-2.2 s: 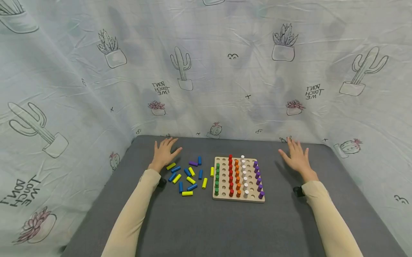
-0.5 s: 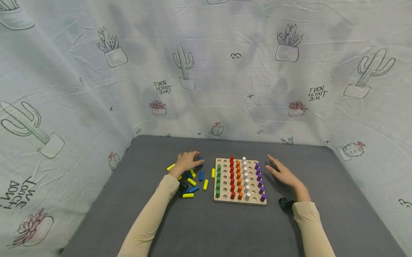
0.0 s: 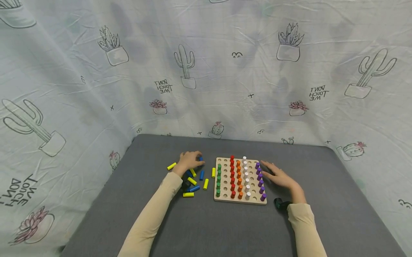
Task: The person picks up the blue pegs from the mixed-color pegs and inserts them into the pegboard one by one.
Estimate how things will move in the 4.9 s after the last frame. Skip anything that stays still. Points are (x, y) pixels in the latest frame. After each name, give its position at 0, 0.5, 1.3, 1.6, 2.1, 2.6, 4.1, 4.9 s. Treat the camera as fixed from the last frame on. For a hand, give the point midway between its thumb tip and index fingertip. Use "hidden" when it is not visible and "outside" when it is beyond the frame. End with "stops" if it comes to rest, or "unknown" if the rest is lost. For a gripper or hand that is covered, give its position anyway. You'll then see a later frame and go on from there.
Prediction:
blue cylindrical peg: (201, 159) (201, 158) (203, 156) (204, 155) (206, 153) (210, 152) (222, 154) (226, 156)
left hand: (201, 159) (201, 160) (202, 158) (204, 157) (205, 154) (209, 153) (221, 156) (225, 157)

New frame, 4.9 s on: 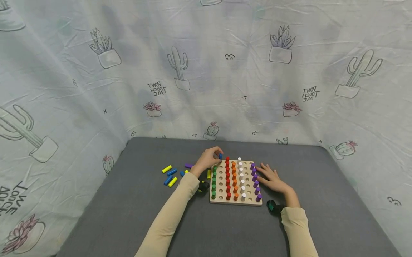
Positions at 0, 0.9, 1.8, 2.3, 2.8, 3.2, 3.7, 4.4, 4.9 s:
left hand: (220, 158) (221, 158) (217, 160) (213, 162) (209, 164) (206, 167) (201, 173) (200, 178) (200, 180)

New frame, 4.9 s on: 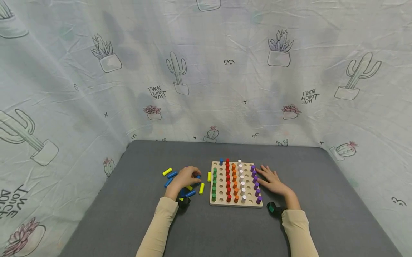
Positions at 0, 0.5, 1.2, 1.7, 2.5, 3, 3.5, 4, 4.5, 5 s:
blue cylindrical peg: (199, 177) (200, 176) (203, 172) (205, 168) (211, 164) (215, 163) (220, 162) stops
left hand: (199, 180) (200, 179) (202, 175) (205, 171) (211, 166) (215, 164) (219, 164) stops

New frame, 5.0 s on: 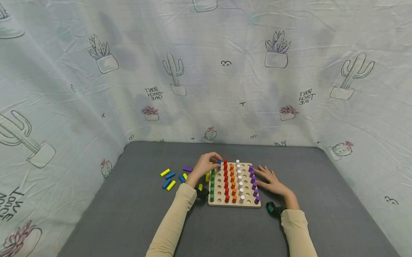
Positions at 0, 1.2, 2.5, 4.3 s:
left hand: (219, 163) (219, 166) (219, 168) (197, 176)

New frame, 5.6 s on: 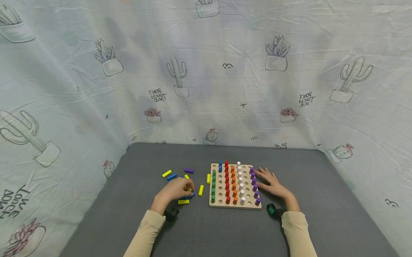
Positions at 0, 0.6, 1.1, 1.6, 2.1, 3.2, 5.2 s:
blue cylindrical peg: (190, 196) (192, 195) (194, 195) (196, 192) (200, 187) (210, 175) (219, 171)
left hand: (191, 195) (192, 198) (193, 198) (195, 196) (199, 190) (209, 178) (219, 172)

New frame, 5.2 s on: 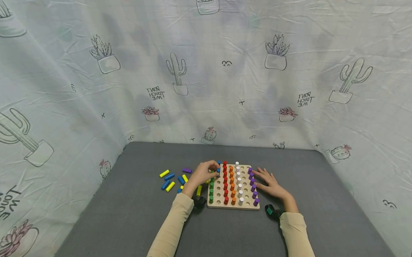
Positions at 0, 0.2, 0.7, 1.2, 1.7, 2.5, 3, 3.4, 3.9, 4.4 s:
left hand: (218, 173) (218, 173) (218, 173) (218, 174) (214, 172) (204, 172) (197, 172) (191, 173) (185, 179) (182, 181)

